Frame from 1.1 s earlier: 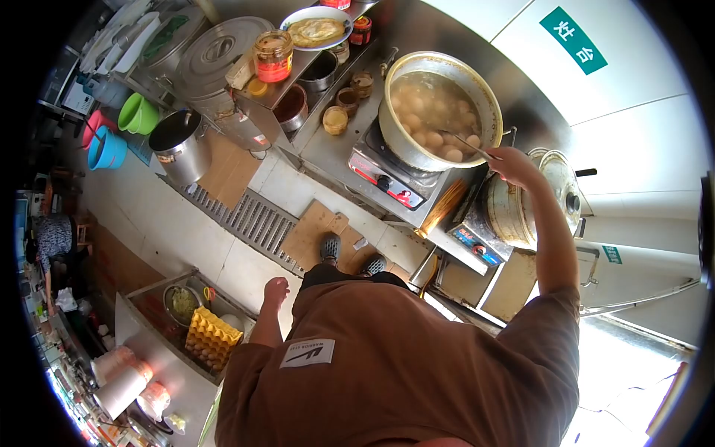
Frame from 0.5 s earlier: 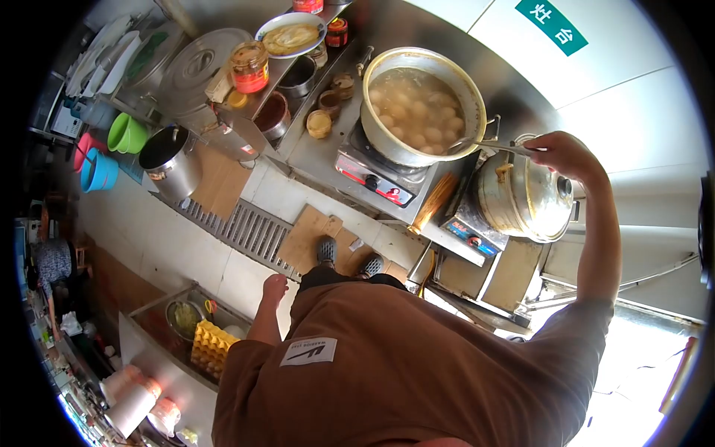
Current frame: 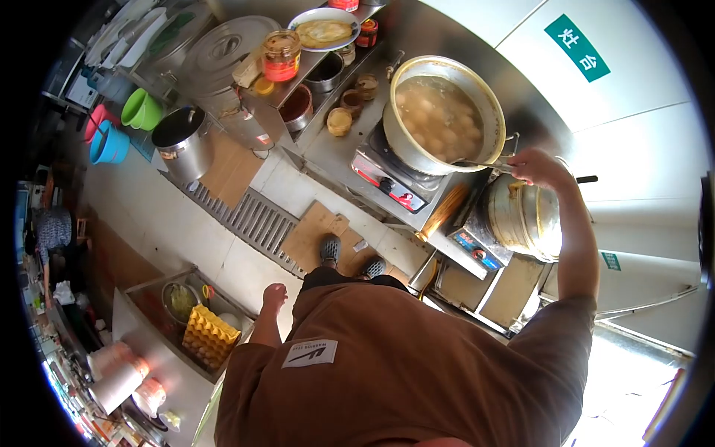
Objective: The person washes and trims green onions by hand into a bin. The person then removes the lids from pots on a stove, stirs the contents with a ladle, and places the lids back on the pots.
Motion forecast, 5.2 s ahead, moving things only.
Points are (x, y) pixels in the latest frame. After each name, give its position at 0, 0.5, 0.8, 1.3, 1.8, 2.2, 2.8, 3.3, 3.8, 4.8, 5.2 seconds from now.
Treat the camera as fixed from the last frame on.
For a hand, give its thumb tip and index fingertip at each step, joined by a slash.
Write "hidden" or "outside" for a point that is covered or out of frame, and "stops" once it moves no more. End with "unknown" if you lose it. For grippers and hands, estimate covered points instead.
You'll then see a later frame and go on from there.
long metal ladle: (483, 164) (474, 164) (472, 161) (460, 147) (469, 139) (491, 146) (508, 151) (518, 180) (467, 238) (457, 200) (457, 200)
large metal pot lid with black knob: (552, 215) (552, 215) (552, 215) (552, 215) (552, 215) (552, 215) (552, 215) (552, 215) (552, 215) (552, 215) (598, 223)
left hand: (284, 287)/(286, 290) (286, 277)/(289, 277) (285, 278)/(287, 279) (284, 281)/(287, 281) (286, 278)/(289, 279) (290, 266)/(291, 271) (290, 257)/(291, 259) (285, 255)/(286, 260) (281, 253)/(282, 258) (296, 281)/(295, 279) (305, 268)/(306, 266)
right hand: (515, 174)/(509, 168) (506, 180)/(504, 172) (500, 184)/(498, 173) (483, 171)/(483, 159) (501, 175)/(500, 162) (515, 196)/(515, 185) (507, 216)/(503, 222) (494, 246)/(490, 253) (447, 274)/(448, 280) (455, 243)/(454, 237) (581, 210)/(586, 208)

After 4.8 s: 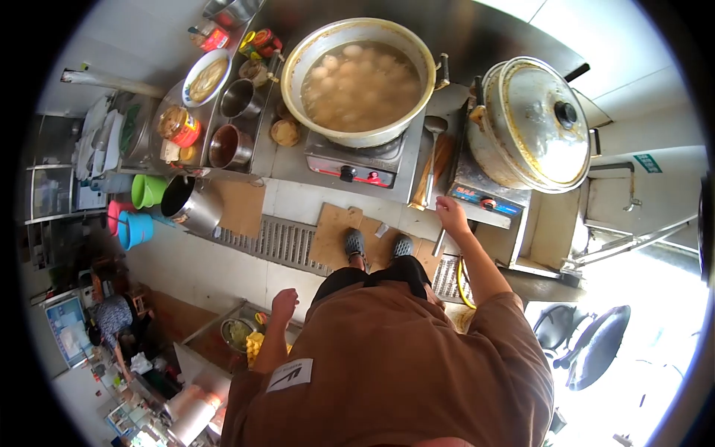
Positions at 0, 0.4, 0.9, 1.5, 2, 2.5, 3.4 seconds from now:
large metal pot lid with black knob: (546, 123) (547, 121) (550, 116) (359, 59) (357, 72) stops
left hand: (295, 294)/(297, 292) (301, 280)/(302, 277) (299, 305)/(302, 305) (294, 298)/(298, 298) (302, 322)/(300, 326) (293, 287)/(295, 283) (310, 302)/(312, 298)
right hand: (439, 206)/(438, 199) (569, 112)/(576, 106) (565, 104)/(574, 106) (341, 45)/(343, 29) (422, 51)/(426, 42) (554, 109)/(564, 106) (558, 107)/(569, 104)

